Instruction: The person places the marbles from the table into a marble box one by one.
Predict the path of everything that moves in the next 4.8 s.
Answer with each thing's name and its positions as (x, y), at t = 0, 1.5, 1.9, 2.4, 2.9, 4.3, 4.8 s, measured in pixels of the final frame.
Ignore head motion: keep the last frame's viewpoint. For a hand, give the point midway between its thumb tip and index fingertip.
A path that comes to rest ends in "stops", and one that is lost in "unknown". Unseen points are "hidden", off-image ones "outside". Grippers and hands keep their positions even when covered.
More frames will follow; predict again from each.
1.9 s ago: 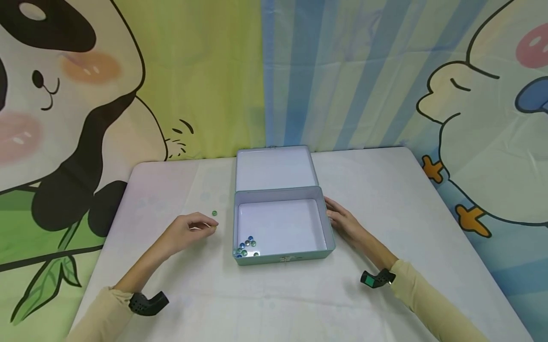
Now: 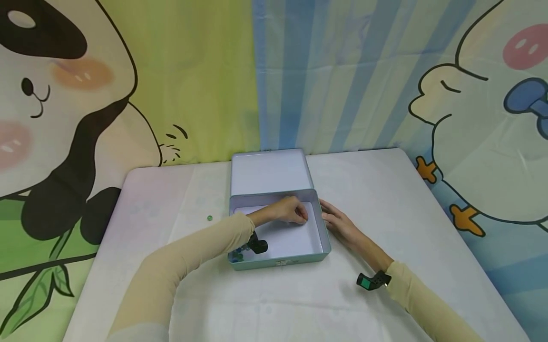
green glass marble: (210, 218) (210, 218) (210, 218) hidden hidden (249, 198) (296, 212)
left hand: (304, 223) (200, 205) (205, 215) (207, 218) (208, 218) (246, 201) (293, 213)

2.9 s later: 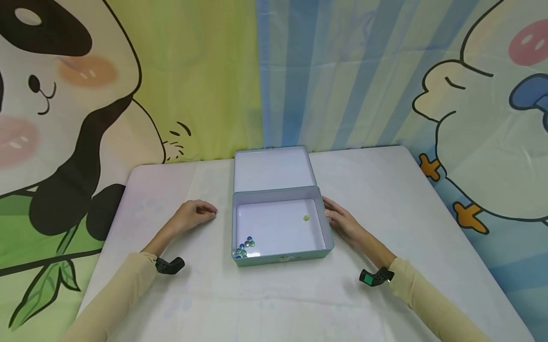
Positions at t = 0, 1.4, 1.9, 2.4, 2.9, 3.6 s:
green glass marble: hidden (252, 195) (299, 209) hidden hidden (285, 224)
left hand: (211, 215) (250, 198) (296, 210) (289, 220) (291, 214) (221, 213)

